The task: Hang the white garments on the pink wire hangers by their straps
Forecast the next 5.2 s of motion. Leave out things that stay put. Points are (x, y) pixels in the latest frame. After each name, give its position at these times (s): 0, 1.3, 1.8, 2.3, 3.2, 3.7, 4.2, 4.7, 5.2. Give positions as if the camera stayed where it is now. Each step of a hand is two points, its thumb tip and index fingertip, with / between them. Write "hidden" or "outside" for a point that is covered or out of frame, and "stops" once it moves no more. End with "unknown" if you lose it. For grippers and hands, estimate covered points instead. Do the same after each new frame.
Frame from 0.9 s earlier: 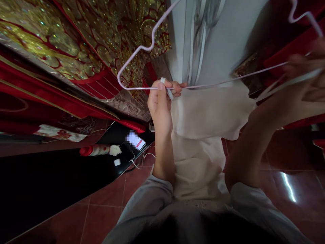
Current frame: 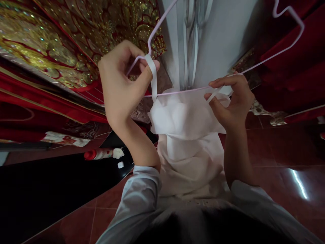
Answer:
pink wire hanger: (206, 88) (205, 85) (204, 85) (199, 87) (201, 85) (204, 84) (209, 84) stops
white strappy garment: (189, 139) (198, 138) (192, 137) (190, 140) (196, 136) (198, 139) (197, 137) (190, 139) (191, 139)
left hand: (156, 69)/(141, 67) (135, 82)/(141, 86) (143, 85)/(148, 88) (53, 60)/(100, 51) (150, 86)/(155, 89) (151, 86)/(154, 89) (152, 86)/(157, 89) (124, 93)/(111, 83) (138, 65)/(119, 65)
right hand: (206, 96)/(213, 91) (261, 44)/outside (199, 103)/(201, 87) (198, 103)/(195, 88) (240, 69)/(249, 50) unknown

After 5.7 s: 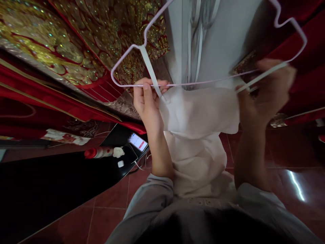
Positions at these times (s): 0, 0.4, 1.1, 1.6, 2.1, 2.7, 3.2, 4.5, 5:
pink wire hanger: (208, 82) (202, 84) (210, 85) (208, 86) (207, 83) (210, 85) (215, 82) (208, 85) (210, 84)
left hand: (145, 81)/(153, 85) (143, 80)/(150, 86) (159, 88)/(166, 88) (89, 76)/(96, 56) (152, 83)/(160, 90) (153, 84)/(160, 93) (157, 84)/(162, 93) (151, 80)/(149, 86) (151, 83)/(152, 84)
right hand: (239, 92)/(259, 66) (255, 73)/(264, 38) (204, 104)/(206, 84) (205, 104)/(205, 85) (221, 99)/(234, 78) (267, 61)/(275, 33) unknown

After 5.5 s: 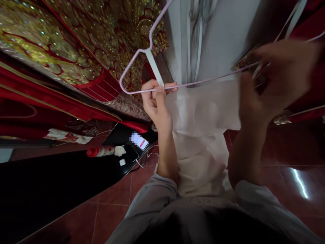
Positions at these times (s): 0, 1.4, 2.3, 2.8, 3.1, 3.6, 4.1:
white strappy garment: (202, 134) (200, 135) (205, 134) (204, 132) (201, 134) (194, 135) (193, 136)
left hand: (156, 83)/(157, 86) (151, 83)/(160, 91) (152, 84)/(161, 90) (154, 83)/(161, 90) (155, 84)/(163, 91) (140, 94)/(143, 91) (156, 67)/(145, 63)
right hand: (242, 70)/(244, 52) (244, 81)/(258, 54) unknown

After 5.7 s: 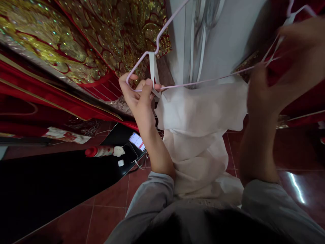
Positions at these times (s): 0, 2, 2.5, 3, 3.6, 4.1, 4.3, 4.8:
pink wire hanger: (218, 79) (215, 83) (213, 83) (214, 85) (216, 83) (213, 80) (209, 81) (208, 83)
left hand: (149, 74)/(134, 80) (155, 82)/(163, 92) (149, 83)/(153, 85) (143, 65)/(123, 56) (156, 64)/(146, 48) (151, 79)/(153, 81) stops

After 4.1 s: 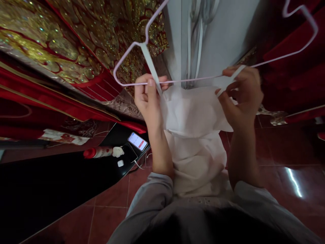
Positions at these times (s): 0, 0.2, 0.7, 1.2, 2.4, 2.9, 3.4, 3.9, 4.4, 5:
pink wire hanger: (211, 77) (207, 78) (206, 80) (206, 81) (198, 81) (202, 82) (210, 78) (218, 78) (218, 81) (218, 76)
white strappy garment: (194, 136) (199, 132) (201, 135) (198, 136) (197, 136) (202, 135) (201, 136) (196, 136) (194, 135) (200, 135)
left hand: (147, 77)/(150, 79) (148, 76)/(152, 79) (147, 77)/(150, 78) (152, 78)/(154, 80) (151, 78)/(160, 85) (152, 81)/(161, 87) (160, 84)/(167, 84) (144, 85)/(126, 68) (137, 60)/(139, 65) (138, 83)/(145, 88)
right hand: (216, 93)/(224, 73) (304, 61)/(312, 55) (266, 38)/(283, 13) (207, 96)/(210, 71) (219, 96)/(227, 72) (276, 44)/(289, 8) (231, 87)/(235, 67) (223, 90)/(224, 76) (218, 96)/(220, 80) (294, 56)/(320, 30)

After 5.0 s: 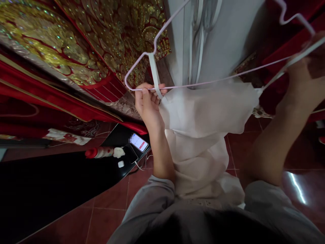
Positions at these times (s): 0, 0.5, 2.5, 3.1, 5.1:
left hand: (142, 86)/(149, 90) (147, 86)/(152, 92) (161, 88)/(168, 92) (128, 92)/(123, 86) (139, 82)/(146, 88)
right hand: (289, 63)/(313, 39) (259, 68)/(269, 47) unknown

